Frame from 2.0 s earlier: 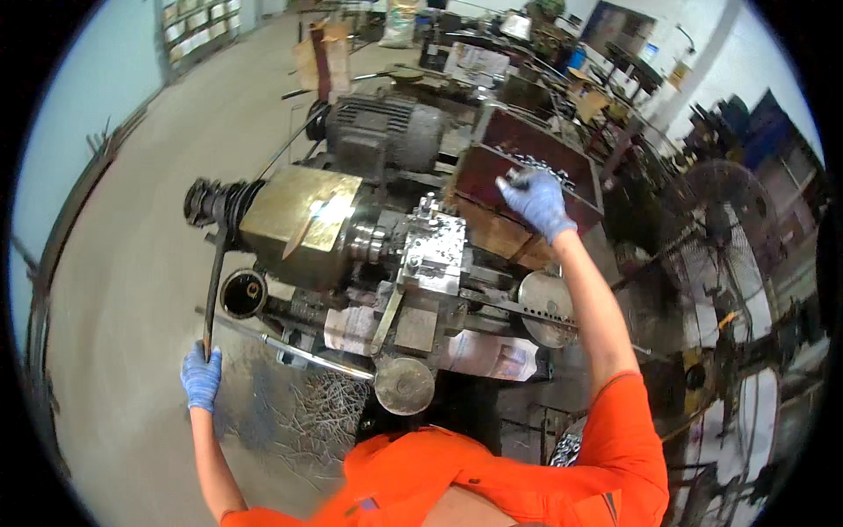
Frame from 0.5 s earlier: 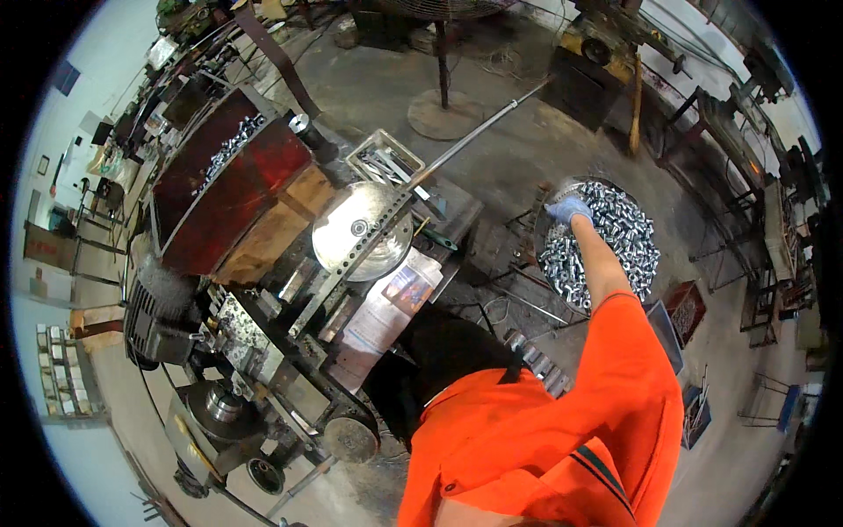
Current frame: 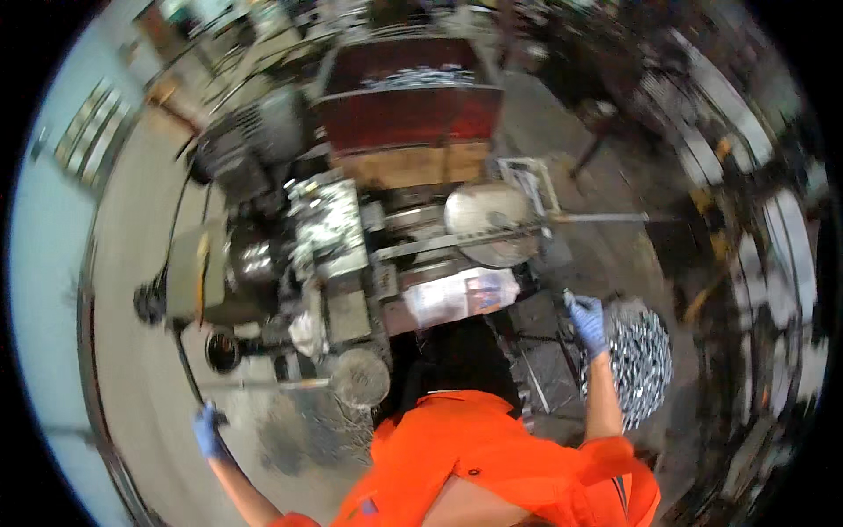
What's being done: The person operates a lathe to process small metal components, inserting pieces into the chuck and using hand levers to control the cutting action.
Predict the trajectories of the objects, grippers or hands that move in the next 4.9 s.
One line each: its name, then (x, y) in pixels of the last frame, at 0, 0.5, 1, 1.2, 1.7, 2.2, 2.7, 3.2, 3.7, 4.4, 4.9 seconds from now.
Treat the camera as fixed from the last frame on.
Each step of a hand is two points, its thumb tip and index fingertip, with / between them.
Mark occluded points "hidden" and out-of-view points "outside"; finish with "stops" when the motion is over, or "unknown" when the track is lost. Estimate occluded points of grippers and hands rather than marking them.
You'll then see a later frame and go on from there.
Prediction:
long curved chuck lever: (192, 382) (205, 387) (206, 385) (208, 390) (227, 428) (194, 427) (203, 431) stops
small wooden-handled brush: (200, 279) (200, 279) (200, 279) (200, 279) (200, 279) (200, 279) (200, 279) (181, 289) (256, 266) (228, 286) (207, 276)
small metal component: (569, 298) (286, 262) (288, 253) (275, 253) (266, 251) (277, 241) (272, 265) stops
left hand: (210, 400)/(214, 408) (217, 403)/(220, 404) (220, 403)/(222, 403) (220, 404)/(221, 405) (260, 475)/(258, 481) (202, 469)/(195, 467) (193, 330)/(166, 318) (187, 303)/(181, 300) (258, 276)/(254, 272) (233, 310)/(225, 303) (202, 329)/(184, 314)
right hand: (565, 299)/(563, 303) (288, 286)/(299, 260) (288, 282)/(302, 259) (261, 279)/(283, 260) (256, 273)/(270, 254) (267, 265)/(281, 248) (391, 317)/(390, 302) (487, 321)/(491, 317) (482, 331)/(484, 327) (488, 323)/(487, 318) (554, 234)/(558, 231)

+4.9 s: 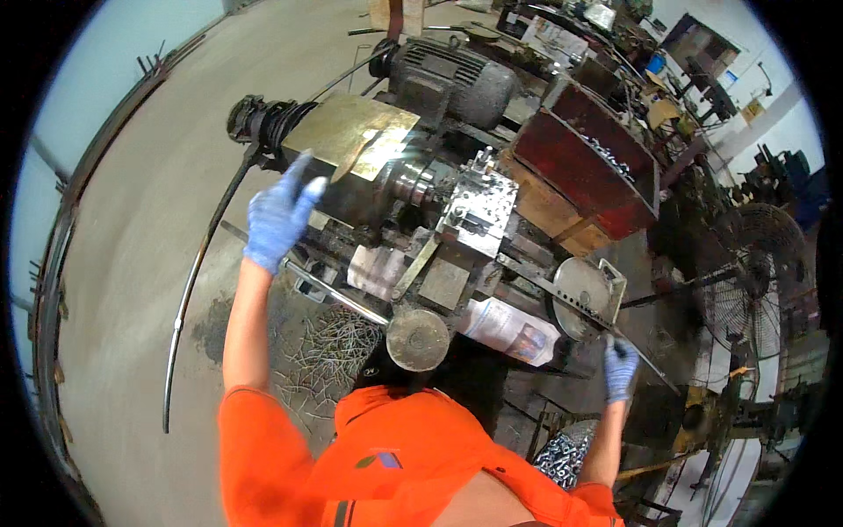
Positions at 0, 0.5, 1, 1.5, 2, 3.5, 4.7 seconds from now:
steel carriage feed lever: (648, 362) (641, 372) (614, 404) (604, 405) (587, 421) (583, 424) (584, 429)
left hand: (316, 185)/(305, 156) (275, 290)/(269, 293) (287, 273)/(286, 262) (259, 254)/(257, 244) (248, 218)/(251, 221) (256, 232)/(260, 226) (265, 228)/(271, 225)
right hand: (607, 341)/(610, 341) (615, 358)/(629, 354) (596, 387)/(608, 388) (611, 430)/(617, 434) (592, 458)/(595, 463) (587, 468)/(589, 473) (584, 470)/(587, 476)

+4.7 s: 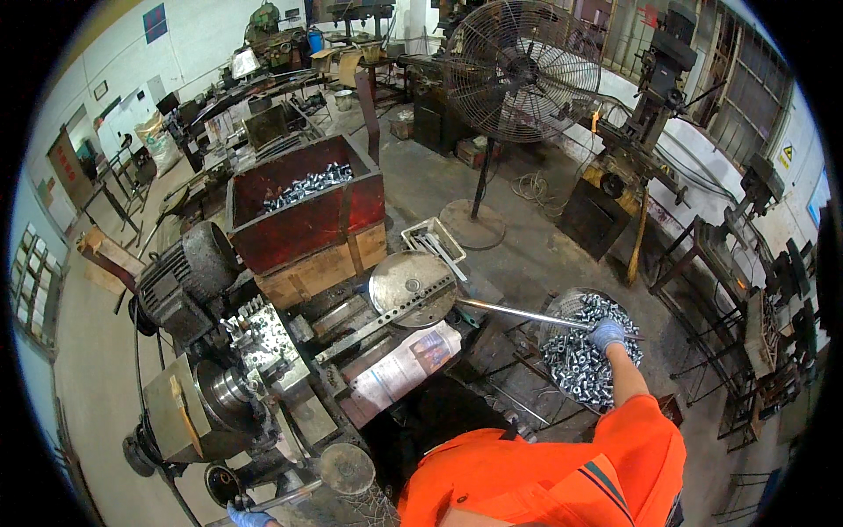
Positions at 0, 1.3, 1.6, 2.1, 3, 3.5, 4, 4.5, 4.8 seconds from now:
steel carriage feed lever: (549, 319) (540, 297) (543, 298) (543, 300) (538, 305) (547, 311) (531, 317) (504, 237) (493, 235)
left hand: (228, 505)/(228, 499) (234, 507)/(237, 503) (234, 506)/(237, 504) (234, 506)/(236, 503) (234, 506)/(237, 503) (233, 507)/(235, 502) (234, 510)/(238, 507) (239, 510)/(242, 506) (238, 526)/(245, 519)
right hand: (591, 333)/(599, 331) (596, 326)/(607, 317) (598, 324)/(608, 316) (597, 329)/(608, 322) (596, 335)/(606, 327) (592, 332)/(607, 330) (524, 318)/(531, 304) (492, 243)/(498, 232) (470, 258)/(478, 231)

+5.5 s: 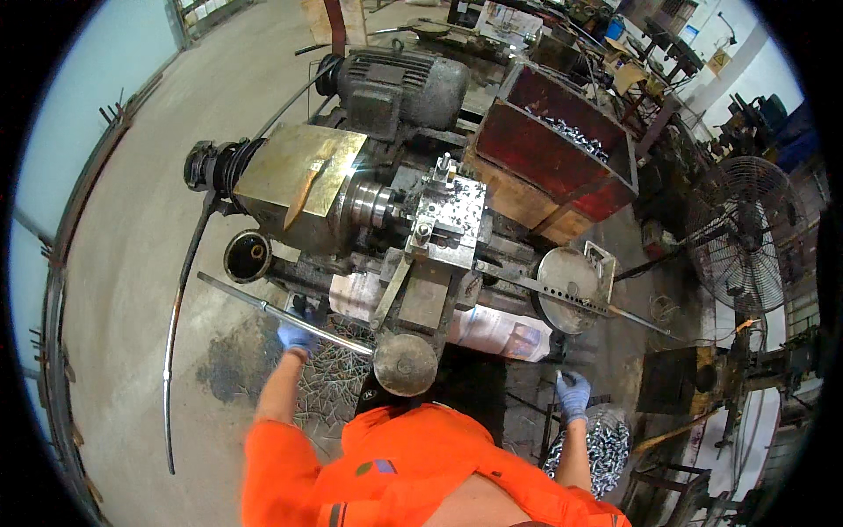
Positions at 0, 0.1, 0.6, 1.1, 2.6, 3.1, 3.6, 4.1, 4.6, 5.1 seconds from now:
long curved chuck lever: (173, 323) (173, 323) (173, 323) (170, 328) (215, 254) stops
small metal component: (396, 211) (396, 211) (396, 211) (380, 214) (542, 330) hidden hidden hidden hidden hidden
small metal component: hidden hidden hidden hidden hidden hidden hidden (585, 375) (450, 335) (441, 323)
left hand: (312, 310)/(300, 309) (307, 314)/(295, 311) (279, 323)/(269, 321) (176, 307)/(173, 318) (211, 296)/(214, 305) unknown
right hand: (560, 373)/(567, 373) (565, 372)/(573, 371) (521, 270)/(529, 259) (374, 227)/(397, 216) (534, 332)/(539, 323) (589, 423)/(594, 429) (586, 416)/(595, 422) (577, 375)/(576, 375) (440, 372)/(441, 350) (427, 357)/(428, 329)

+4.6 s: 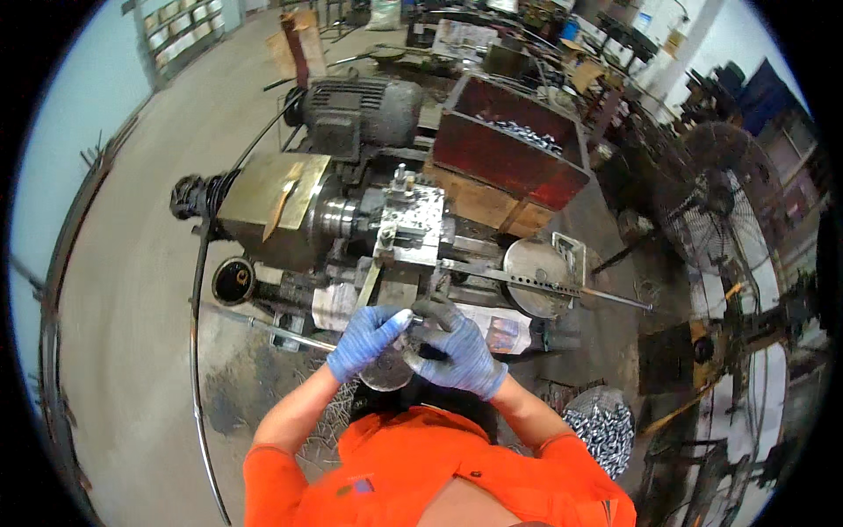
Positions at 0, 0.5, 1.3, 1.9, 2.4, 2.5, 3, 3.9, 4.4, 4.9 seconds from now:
long curved chuck lever: (194, 353) (194, 353) (195, 345) (196, 338) (195, 346) (195, 346) (157, 332) (168, 351) stops
small wooden-handled brush: (281, 204) (281, 204) (281, 204) (281, 204) (281, 204) (281, 204) (281, 204) (286, 207) (227, 208) (361, 223)
small metal component: (418, 320) (407, 310) (366, 226) stops
left hand: (409, 315)/(411, 326) (403, 307)/(404, 308) (205, 366)/(190, 358) (208, 365)/(191, 359) (209, 400)/(200, 404) (208, 398)/(201, 405) (149, 369)/(143, 360) (281, 231)/(268, 208) (229, 227)/(222, 218) (357, 243)/(352, 230)
right hand: (413, 356)/(411, 335) (399, 343)/(397, 317) (354, 243)/(381, 232) (353, 244)/(373, 233) (351, 246)/(375, 233) (350, 245)/(376, 231) (352, 238)/(377, 235) (498, 330)/(503, 327) (491, 334)/(494, 329) (496, 341)/(499, 334)

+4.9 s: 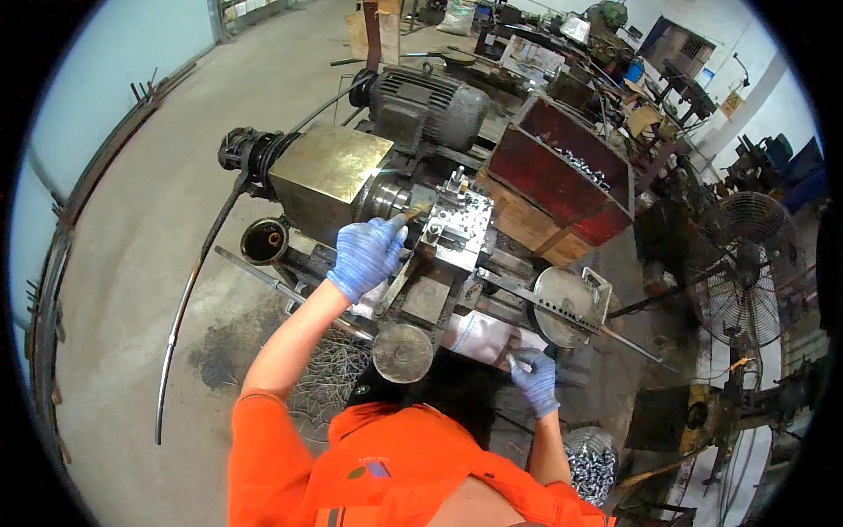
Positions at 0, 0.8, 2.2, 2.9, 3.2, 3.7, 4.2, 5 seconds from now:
steel carriage feed lever: (636, 349) (636, 349) (636, 349) (634, 371) (606, 409) (602, 414) stops
small wooden-handled brush: (410, 216) (335, 176) stops
left hand: (404, 234)/(401, 220) (325, 201)/(322, 185) (288, 302)/(284, 300) (240, 263)/(247, 269) (253, 253)/(256, 260) stops
right hand: (510, 360)/(514, 354) (520, 356)/(523, 352) (587, 351)/(591, 353) (617, 358)/(627, 360) (603, 415)/(611, 421) (602, 465)/(611, 468) stops

